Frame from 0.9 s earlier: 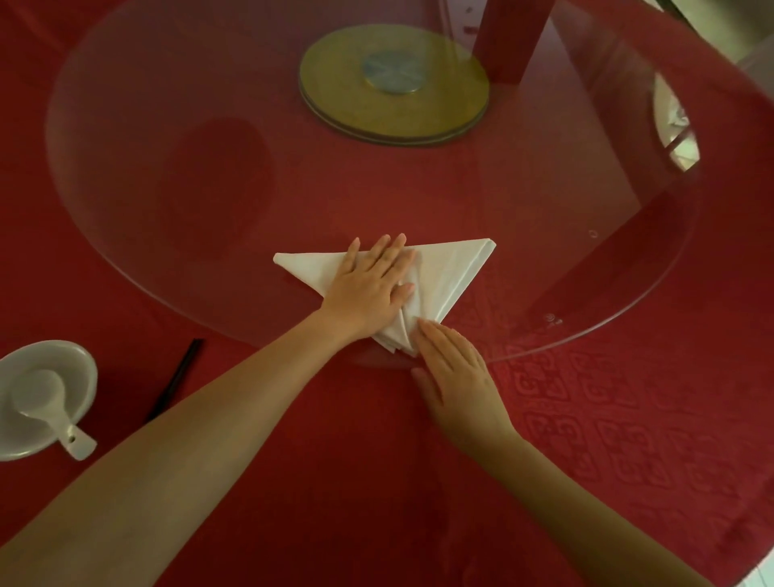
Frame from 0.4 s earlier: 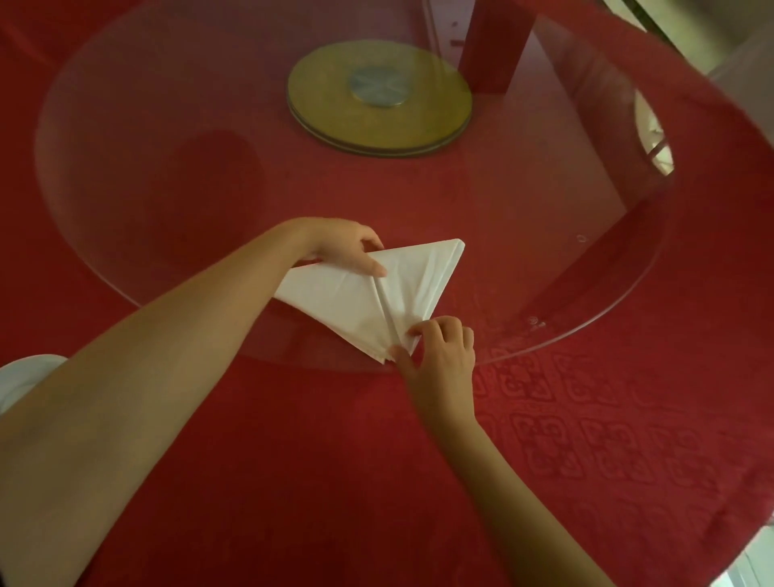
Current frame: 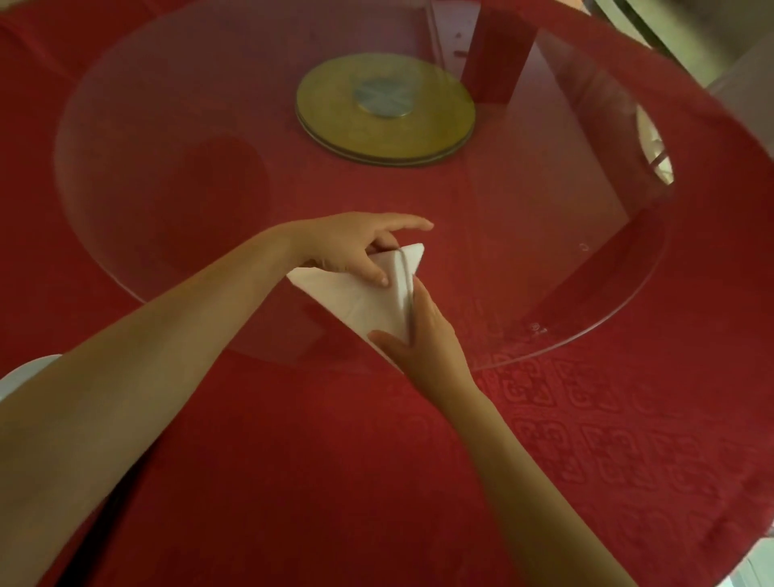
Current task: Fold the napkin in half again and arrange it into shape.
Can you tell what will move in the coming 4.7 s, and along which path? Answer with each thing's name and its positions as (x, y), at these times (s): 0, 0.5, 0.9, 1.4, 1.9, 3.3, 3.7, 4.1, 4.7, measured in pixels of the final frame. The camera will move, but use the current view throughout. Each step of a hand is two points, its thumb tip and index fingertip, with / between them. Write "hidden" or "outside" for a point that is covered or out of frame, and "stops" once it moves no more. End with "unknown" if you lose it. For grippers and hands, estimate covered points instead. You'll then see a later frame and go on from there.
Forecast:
white cloth napkin: (369, 301) (399, 276) (406, 289) (417, 288) (414, 288) (402, 289) (389, 294) (410, 289) (381, 293)
left hand: (388, 286)/(430, 227) (357, 297)/(373, 255) (364, 307)/(372, 270) (358, 297)/(373, 266) (372, 278)/(360, 239) (368, 295)/(373, 268) (376, 276)/(362, 271) (402, 269)/(387, 264) (336, 316)/(343, 321)
right hand: (370, 330)/(403, 278) (420, 275)/(420, 280) (425, 290)/(441, 256) (465, 308)/(467, 281) (466, 307)/(469, 270) (481, 319)/(473, 305) (471, 339)/(467, 310) (403, 298)/(407, 278) (439, 302)/(435, 309)

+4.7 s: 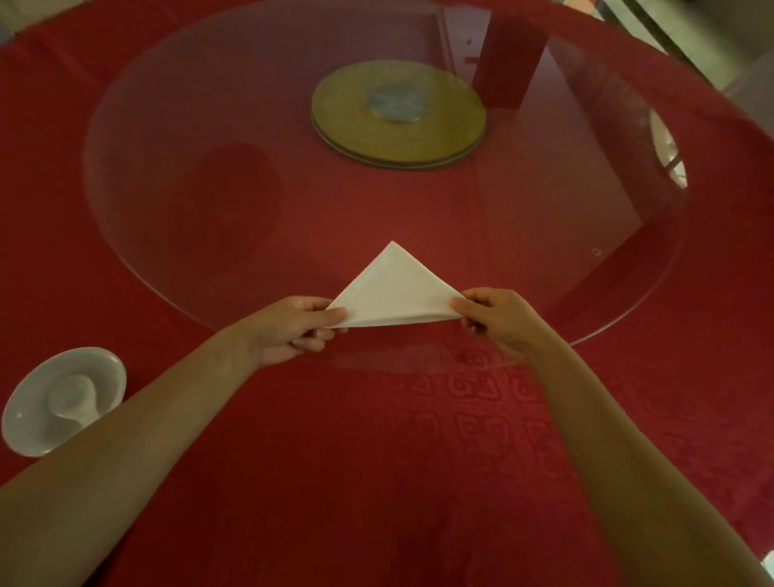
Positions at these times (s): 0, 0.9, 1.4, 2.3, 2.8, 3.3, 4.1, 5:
white cloth napkin: (393, 293) (261, 288) (199, 436) (214, 434) (229, 434) (179, 453) (204, 448) (214, 455)
left hand: (350, 314)/(356, 319) (182, 324)/(191, 333) (117, 544)/(123, 519) (115, 390)/(137, 388) (175, 350)/(213, 318) (160, 536)/(148, 508) (174, 546)/(156, 527) (159, 567)/(145, 549)
right hand: (450, 302)/(446, 308) (343, 290)/(341, 293) (271, 380)/(263, 379) (264, 493)/(281, 475) (248, 397)/(216, 409) (198, 413)/(171, 384) (261, 396)/(261, 401) (217, 374)/(232, 365)

